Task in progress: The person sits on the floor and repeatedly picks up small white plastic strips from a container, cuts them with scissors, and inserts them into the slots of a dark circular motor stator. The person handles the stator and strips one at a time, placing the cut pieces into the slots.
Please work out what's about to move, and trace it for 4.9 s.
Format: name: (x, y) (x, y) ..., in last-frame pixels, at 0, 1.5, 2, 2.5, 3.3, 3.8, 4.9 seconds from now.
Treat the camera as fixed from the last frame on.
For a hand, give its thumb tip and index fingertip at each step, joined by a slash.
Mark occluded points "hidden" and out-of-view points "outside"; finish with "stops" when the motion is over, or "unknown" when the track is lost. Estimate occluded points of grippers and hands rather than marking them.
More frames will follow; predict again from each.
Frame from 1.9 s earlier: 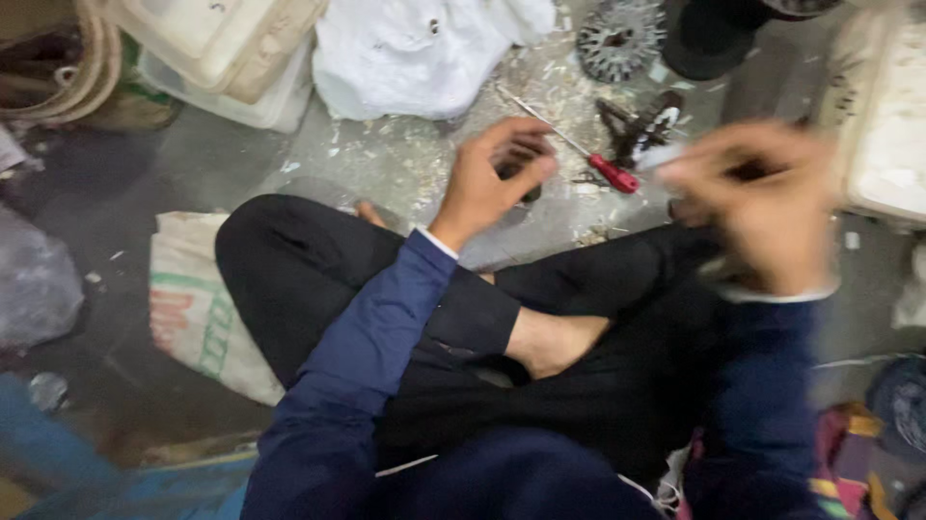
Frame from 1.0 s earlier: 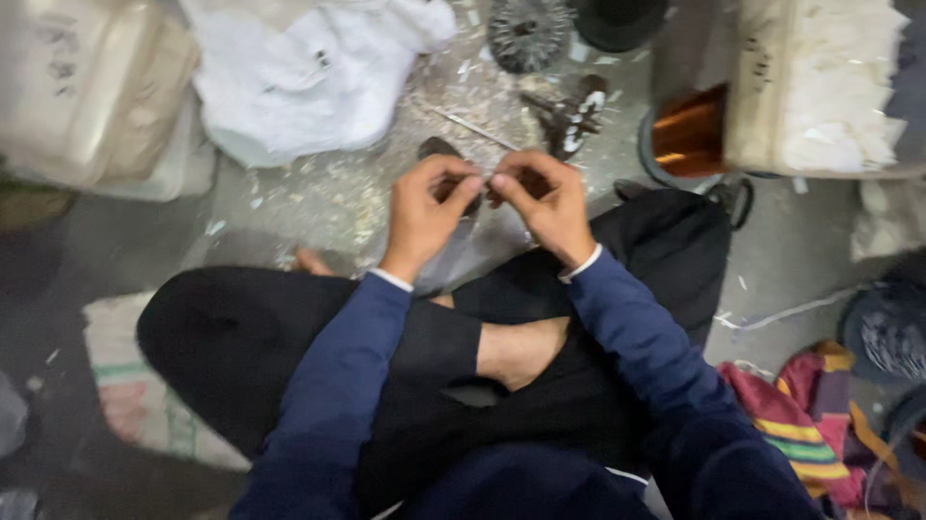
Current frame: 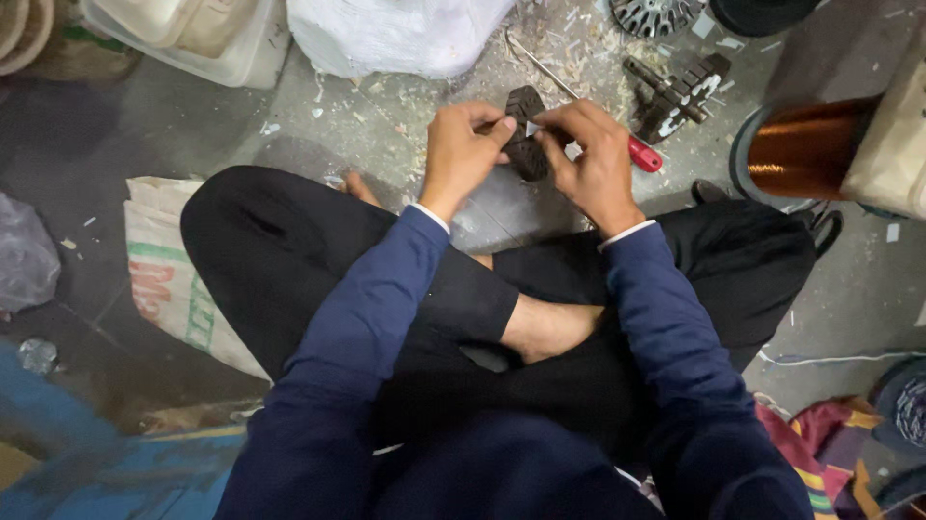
dark circular motor stator: (527, 133) (527, 140) (525, 143) (565, 135) (561, 111) (542, 128) (532, 132)
small white plastic strip: (532, 129) (524, 143) (528, 145) (574, 135) (567, 98) hidden hidden
left hand: (511, 121)/(508, 123) (504, 140)/(507, 129) (502, 146)/(506, 129) (544, 148)/(558, 117) (543, 105)/(548, 74) (526, 110)/(527, 97) (535, 109)/(508, 121)
right hand: (542, 132)/(542, 121) (532, 145)/(538, 141) (534, 152)/(536, 142) (582, 139)/(585, 131) (571, 96)/(576, 91) (557, 127)/(563, 114) (543, 159)/(537, 133)

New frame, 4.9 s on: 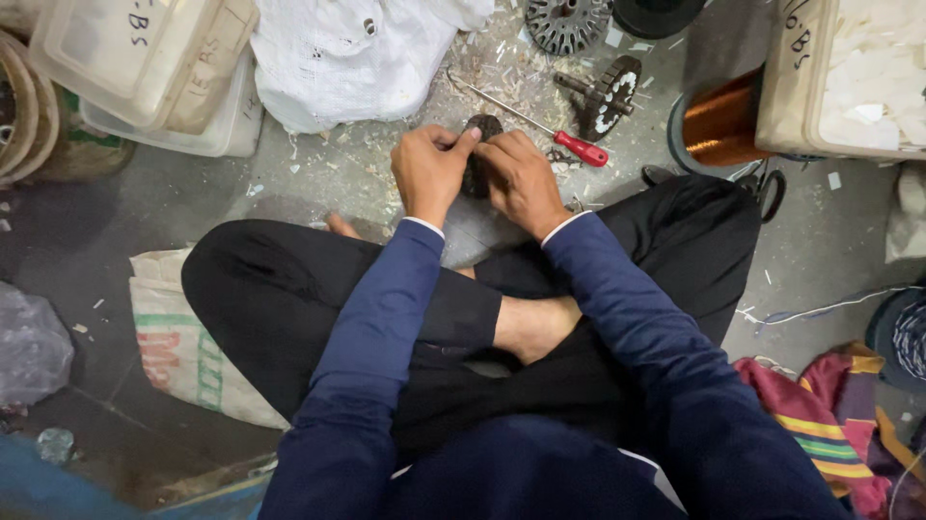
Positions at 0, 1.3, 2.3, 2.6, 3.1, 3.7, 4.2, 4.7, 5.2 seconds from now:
black-handled scissors: (764, 188) (764, 188) (796, 239) outside (459, 188) (473, 178) (477, 175) (450, 243) (474, 253)
small white plastic strip: hidden (530, 157) (460, 109) (409, 64) (351, 76) (384, 69) (376, 74) (405, 93) (479, 149)
left hand: (474, 131)/(455, 146) (514, 164)/(519, 165) (468, 119)/(465, 92) (419, 82)/(405, 39) (360, 76)/(349, 58) (393, 73)/(381, 53) (388, 77)/(376, 57) (415, 109)/(401, 85) (471, 151)/(473, 144)
right hand: (490, 172)/(478, 150) (546, 180)/(545, 157) (785, 271)/(789, 265) outside/(921, 232) (460, 256)/(458, 226) (473, 246)/(468, 219) (484, 247)/(477, 221) (476, 263)/(472, 235) (491, 277)/(477, 254)

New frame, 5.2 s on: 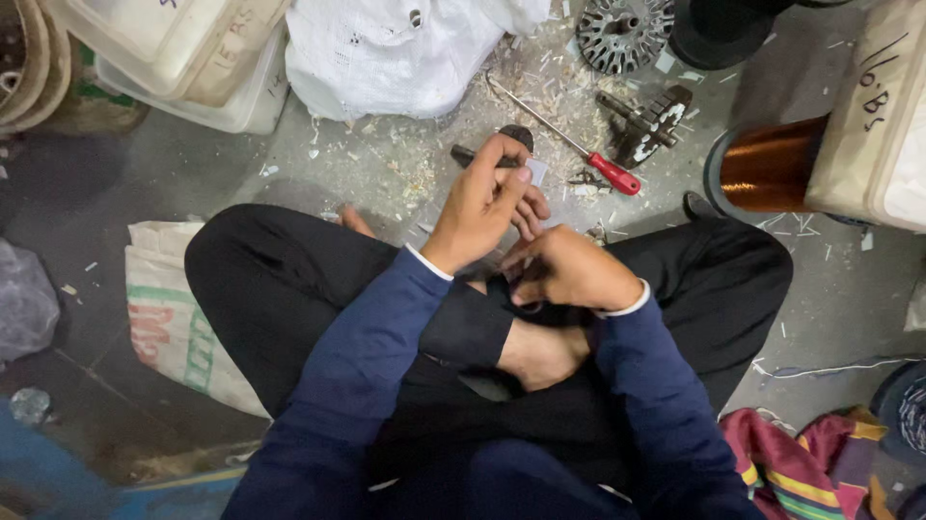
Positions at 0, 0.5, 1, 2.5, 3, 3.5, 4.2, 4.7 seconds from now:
dark circular motor stator: (509, 153) (509, 153) (509, 153) (510, 173) (507, 173) (519, 170) (504, 169) (504, 169)
small white plastic strip: (534, 172) (551, 190) (536, 187) (511, 172) (505, 175) (509, 174) (515, 173) hidden
left hand: (526, 174)/(528, 166) (542, 188)/(539, 181) (535, 198)/(518, 196) (495, 151)/(487, 165) (483, 177)/(489, 161) (494, 174)/(497, 154) (487, 147)/(486, 132) (594, 246)/(607, 204)
right hand: (522, 303)/(510, 277) (559, 194)/(565, 186) (538, 201)/(539, 185) (520, 181)/(522, 158) (510, 177)/(514, 167) (608, 183)/(618, 165) outside (605, 234)/(610, 227)

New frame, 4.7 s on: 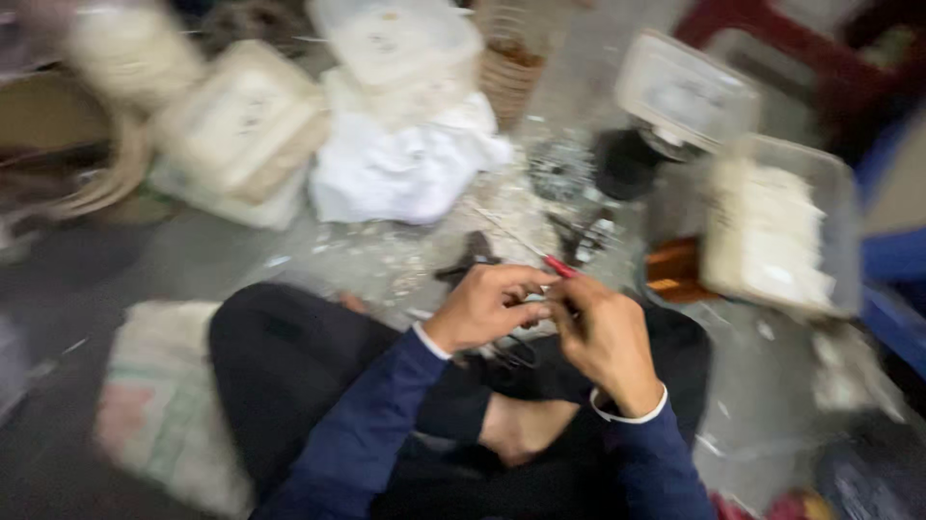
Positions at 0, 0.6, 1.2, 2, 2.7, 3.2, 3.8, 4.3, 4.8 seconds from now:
black-handled scissors: (502, 348) (467, 342) (481, 284) (481, 296) (484, 354) (469, 359) stops
small white plastic strip: (547, 289) (417, 210) (416, 208) (423, 211) (440, 215) (522, 264) (525, 273) (517, 276) (490, 259)
left hand: (549, 310)/(554, 280) (424, 216)/(423, 202) (425, 215)/(419, 198) (432, 214)/(427, 200) (443, 219)/(438, 211) (511, 265)/(512, 263) (518, 277)/(516, 269) (511, 281)/(507, 276) (465, 256)/(454, 243)
right hand: (555, 302)/(559, 297) (497, 362)/(495, 349) (475, 340)/(469, 324) (474, 339)/(473, 329) (482, 369)/(494, 339) (534, 280)/(538, 269) (533, 281)/(536, 277) (518, 287)/(520, 276) (494, 265)/(497, 255)

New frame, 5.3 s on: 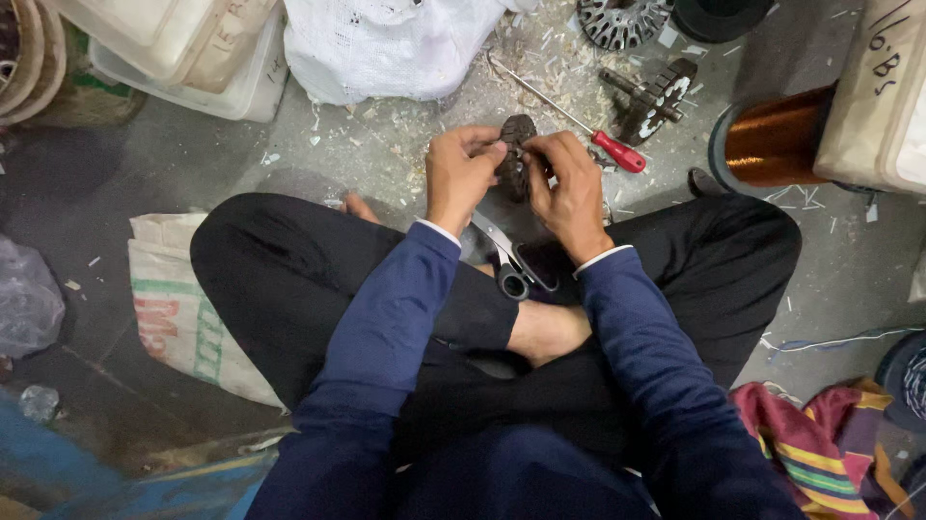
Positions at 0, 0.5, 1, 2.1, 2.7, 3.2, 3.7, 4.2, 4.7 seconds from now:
dark circular motor stator: (517, 156) (517, 156) (521, 161) (524, 188) stops
black-handled scissors: (506, 256) (506, 256) (506, 256) (506, 256) (506, 256) (506, 256) (506, 256) (499, 246) (537, 184)
small white plastic strip: (519, 150) (513, 152) (525, 156) hidden (557, 195) hidden hidden hidden hidden
small white plastic strip: hidden hidden hidden hidden hidden outside (501, 143) (441, 82) (406, 95)
left hand: (504, 144)/(501, 135) (504, 145)/(499, 135) (504, 149)/(500, 142) (500, 384)/(491, 357) (524, 373)/(508, 362) (628, 213)/(629, 198) (512, 157)/(510, 116) (448, 95)/(442, 69) (419, 102)/(400, 72)
right hand: (529, 158)/(530, 146) (526, 167)/(524, 151) (535, 161)/(537, 157) (788, 180)/(802, 168) outside outside (539, 229)/(551, 211) (501, 291)/(517, 266) (523, 270)/(505, 244)

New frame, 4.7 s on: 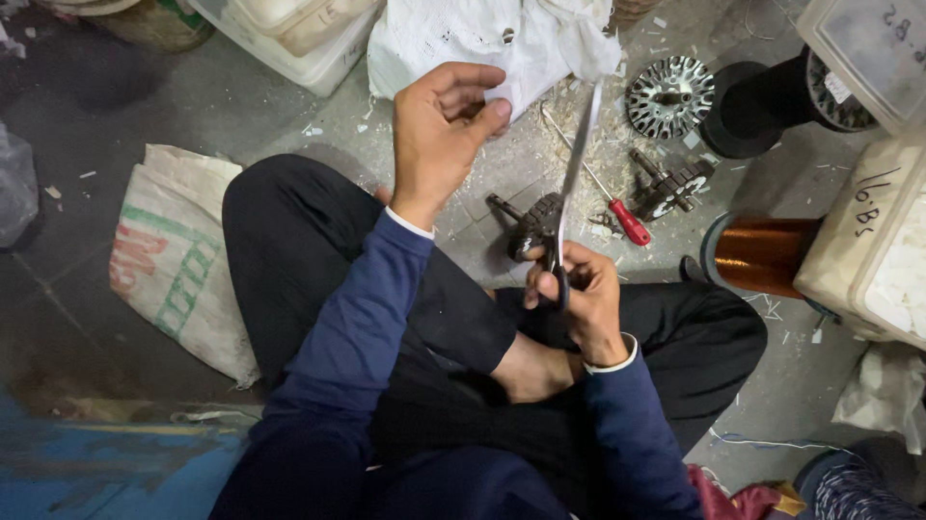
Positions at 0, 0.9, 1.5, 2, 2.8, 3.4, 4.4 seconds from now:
black-handled scissors: (563, 217) (527, 230) (561, 216) (570, 207) (601, 195) (620, 192) (620, 192)
small white plastic strip: (498, 95) (501, 111) (529, 120) (560, 167) (566, 192) (605, 208) (599, 210)
left hand: (507, 105)/(500, 75) (507, 119)/(504, 98) (534, 129)/(530, 107) (566, 173)/(562, 161) (564, 178)/(573, 130) (599, 208)/(600, 197) (579, 221)/(600, 191)
right hand: (545, 283)/(530, 256) (515, 286)/(515, 262) (567, 278)/(545, 255) (572, 264)/(543, 245) (578, 245)/(591, 225) (610, 215)/(615, 213) (604, 220)/(609, 204)

